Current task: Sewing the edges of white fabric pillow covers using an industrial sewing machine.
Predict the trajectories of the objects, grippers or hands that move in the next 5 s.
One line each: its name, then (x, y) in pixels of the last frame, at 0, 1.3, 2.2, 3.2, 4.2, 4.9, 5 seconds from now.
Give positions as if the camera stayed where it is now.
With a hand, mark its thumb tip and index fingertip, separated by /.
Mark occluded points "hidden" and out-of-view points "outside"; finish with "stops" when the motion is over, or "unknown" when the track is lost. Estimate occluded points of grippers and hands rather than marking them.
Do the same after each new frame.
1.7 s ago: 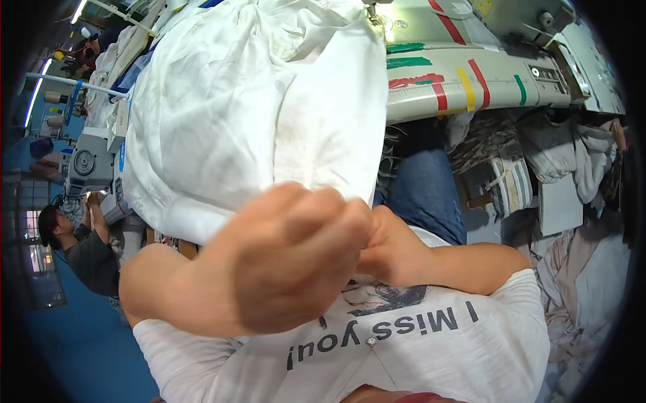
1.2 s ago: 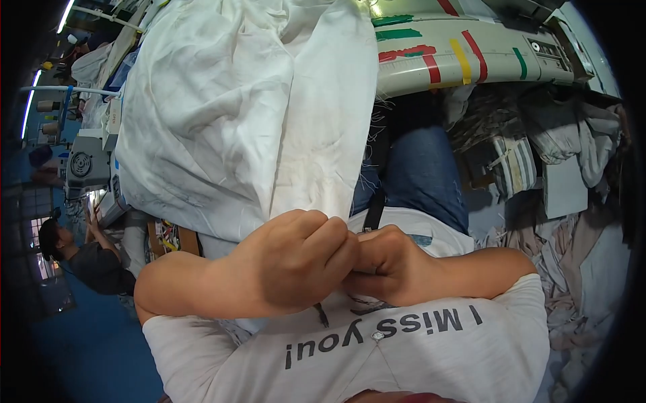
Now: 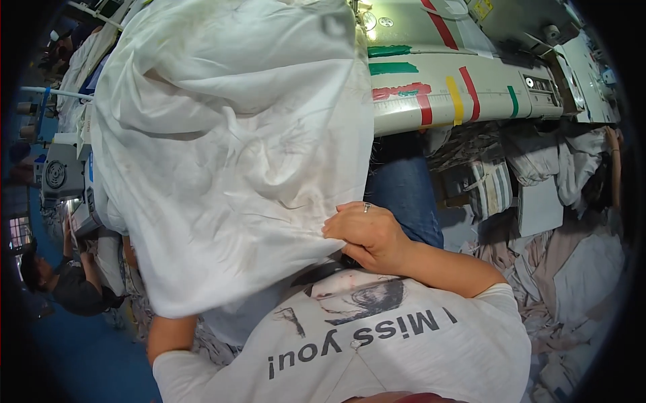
white and beige satin fabric cover: (237, 151) (309, 82) (296, 53) (239, 126) (173, 139) (189, 179) (187, 179)
left hand: (234, 260)/(233, 231) outside outside (269, 212)/(266, 198) (98, 165)/(106, 150) (110, 171)/(107, 168) (109, 172)/(103, 173)
right hand: (345, 243)/(330, 234) (394, 204)/(381, 195) (367, 76)/(363, 75) (343, 160)/(338, 162) (220, 136)/(195, 112) (175, 107)/(181, 92) (194, 97)/(200, 85)

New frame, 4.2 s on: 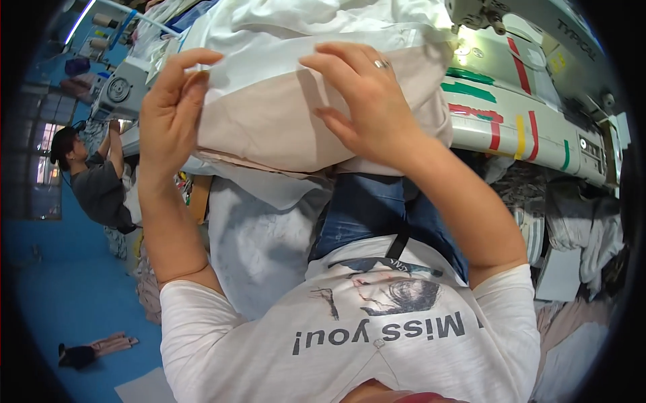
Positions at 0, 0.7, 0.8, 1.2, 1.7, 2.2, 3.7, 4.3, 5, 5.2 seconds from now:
white and beige satin fabric cover: (283, 81) (287, 119) (286, 118) (274, 93) (338, 98) (335, 110) (375, 60) (363, 40) (356, 68) (354, 78)
left hand: (200, 76)/(212, 67) (205, 89)/(202, 86) (206, 88)/(197, 88) (203, 92)/(195, 101) (431, 254)/(451, 224) (298, 236)/(312, 210) (342, 9)/(331, 9) (392, 97)/(406, 62) (456, 148)/(439, 143) (443, 184)/(434, 179)
right hand: (326, 94)/(316, 64) (306, 51)/(315, 42) (322, 51)/(330, 43) (330, 64)/(320, 33) (459, 185)/(452, 164) (422, 206)/(418, 207) (459, 130)/(455, 128) (443, 95)/(441, 79) (362, 208)/(351, 193) (464, 178)/(470, 159)

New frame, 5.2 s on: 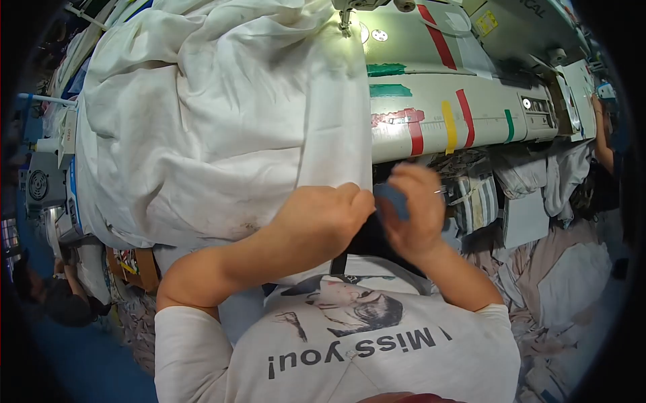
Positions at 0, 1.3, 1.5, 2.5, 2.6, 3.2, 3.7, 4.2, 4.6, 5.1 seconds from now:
white and beige satin fabric cover: (227, 126) (228, 147) (222, 161) (179, 218) (158, 234) (144, 150) (176, 117) (168, 174) (175, 155) (158, 145)
left hand: (364, 217)/(351, 217) (196, 225)/(174, 219) (225, 244)/(206, 243) (131, 262)/(131, 241) (101, 257)/(103, 234) (134, 226)/(117, 214) (126, 182)/(120, 165) (160, 253)/(162, 248) (138, 253)/(139, 244) (104, 168)/(99, 158)
right hand: (388, 197)/(390, 181) (345, 237)/(345, 207) (316, 225)/(319, 200) (353, 148)/(310, 134) (297, 161)/(269, 121) unknown

